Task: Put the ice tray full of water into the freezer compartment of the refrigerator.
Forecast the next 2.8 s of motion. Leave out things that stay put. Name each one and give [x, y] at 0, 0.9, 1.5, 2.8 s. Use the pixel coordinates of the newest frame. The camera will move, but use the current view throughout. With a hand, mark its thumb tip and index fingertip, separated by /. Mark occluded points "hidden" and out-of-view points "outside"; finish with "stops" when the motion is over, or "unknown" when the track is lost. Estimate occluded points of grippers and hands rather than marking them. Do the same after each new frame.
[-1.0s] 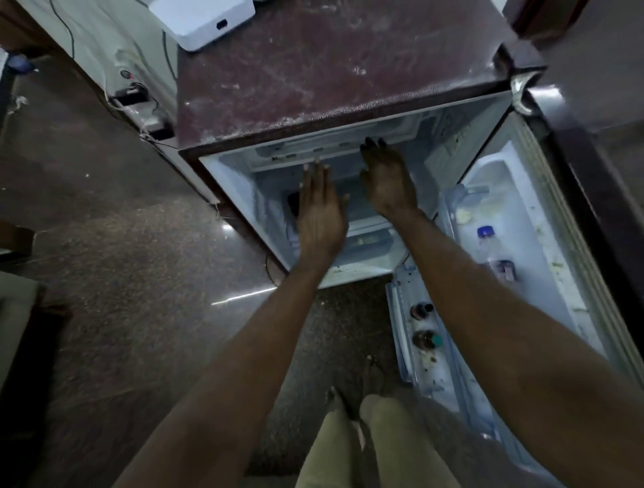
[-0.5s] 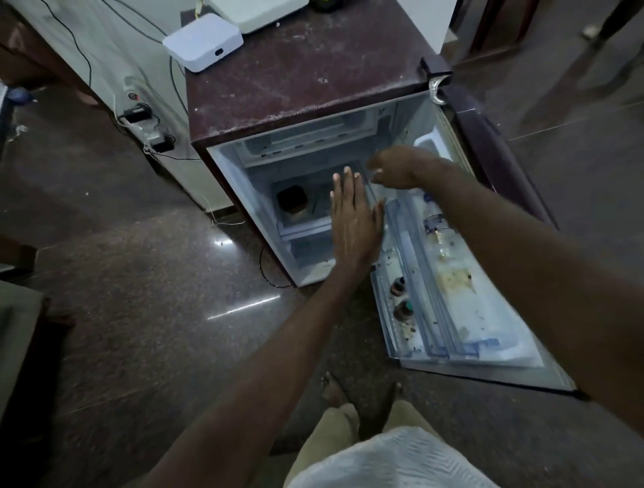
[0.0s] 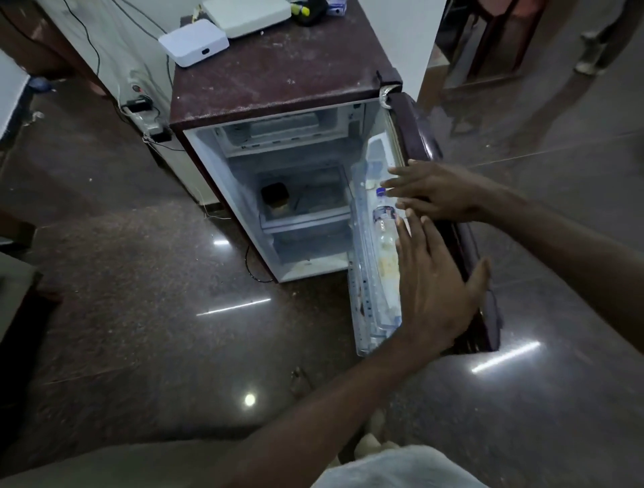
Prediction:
maroon refrigerator door: [428, 236] [350, 224] [323, 211] [320, 187]
left hand: [480, 257]/[419, 214] [366, 249]/[323, 223] [292, 210]/[218, 172] [267, 169]/[204, 113]
right hand: [396, 203]/[386, 193] [333, 199]/[318, 172] [256, 158]/[262, 121] [237, 116]/[248, 84]

